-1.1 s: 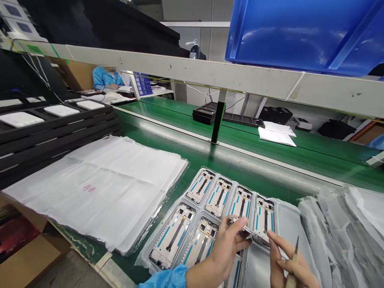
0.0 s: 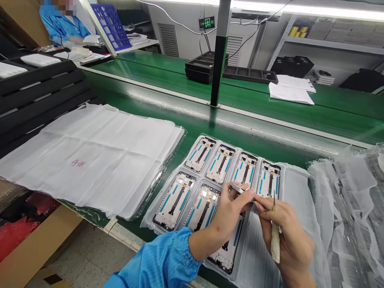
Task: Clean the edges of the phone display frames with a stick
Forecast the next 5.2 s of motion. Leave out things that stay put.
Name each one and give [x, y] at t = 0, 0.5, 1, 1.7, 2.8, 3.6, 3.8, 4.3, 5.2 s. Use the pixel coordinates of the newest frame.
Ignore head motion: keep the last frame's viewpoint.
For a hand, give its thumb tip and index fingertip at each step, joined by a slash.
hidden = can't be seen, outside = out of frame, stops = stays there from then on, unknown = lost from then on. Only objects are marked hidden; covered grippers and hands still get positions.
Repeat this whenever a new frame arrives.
tweezer-like stick with cream handle: [275, 232] [275, 231] [284, 231] [279, 229] [277, 228] [281, 234] [283, 234] [295, 220] [320, 250]
phone display frame with blue strips: [247, 194] [247, 194] [248, 195] [247, 195] [247, 195] [250, 198] [250, 197] [253, 195] [255, 193]
left hand: [256, 187]/[241, 186] [256, 191]/[242, 188] [254, 188]/[240, 186] [253, 187]/[240, 186] [254, 187]/[241, 187] [253, 187]/[240, 184] [252, 187]/[240, 183] [236, 172]/[240, 176] [227, 167]/[252, 174]
right hand: [259, 210]/[259, 217] [260, 211]/[258, 217] [262, 207]/[270, 220] [260, 208]/[264, 219] [260, 209]/[262, 219] [258, 207]/[266, 219] [260, 208]/[267, 219] [264, 207]/[277, 207] [286, 219]/[281, 199]

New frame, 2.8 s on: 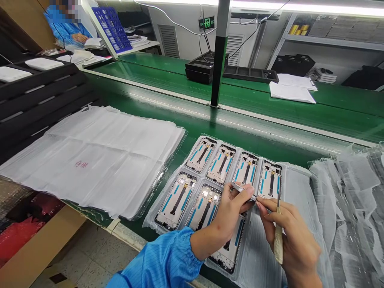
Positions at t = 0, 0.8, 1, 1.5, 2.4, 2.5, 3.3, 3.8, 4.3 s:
tweezer-like stick with cream handle: [278, 228] [283, 234] [284, 234] [296, 220] [322, 250] [312, 251] [269, 226] [270, 225] [282, 236]
phone display frame with blue strips: [248, 194] [251, 197] [252, 197] [254, 195] [256, 193] [256, 194] [260, 194] stops
left hand: [255, 187]/[242, 187] [254, 187]/[241, 184] [253, 187]/[241, 183] [236, 172]/[240, 176] [228, 167]/[253, 174] [229, 169]/[255, 175] [229, 171]/[255, 174] [226, 174]/[255, 174] [226, 174]/[254, 174]
right hand: [261, 209]/[263, 219] [259, 207]/[267, 219] [261, 208]/[268, 219] [265, 206]/[279, 207] [288, 218]/[282, 199] [281, 220]/[270, 205] [250, 210]/[246, 209] [250, 210]/[246, 209] [260, 213]/[256, 209]

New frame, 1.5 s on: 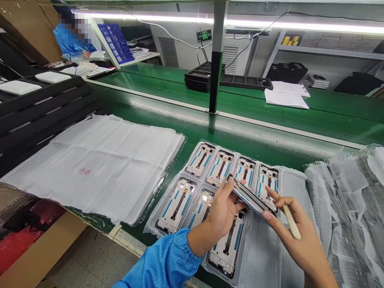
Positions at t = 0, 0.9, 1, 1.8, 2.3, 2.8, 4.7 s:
tweezer-like stick with cream handle: [291, 221] [313, 248] [304, 249] [265, 227] [266, 227] [277, 237] hidden
phone display frame with blue strips: [252, 198] [253, 196] [253, 197] [257, 197] [257, 197] [257, 196] outside
left hand: [233, 176]/[238, 180] [226, 172]/[250, 177] [227, 173]/[252, 179] [226, 176]/[252, 177] [225, 178]/[252, 178] [224, 179]/[251, 178] unknown
right hand: [262, 209]/[275, 209] [282, 220]/[276, 201] [276, 221]/[265, 207] [247, 212]/[243, 212] [248, 213]/[244, 212] [257, 215]/[253, 211] unknown

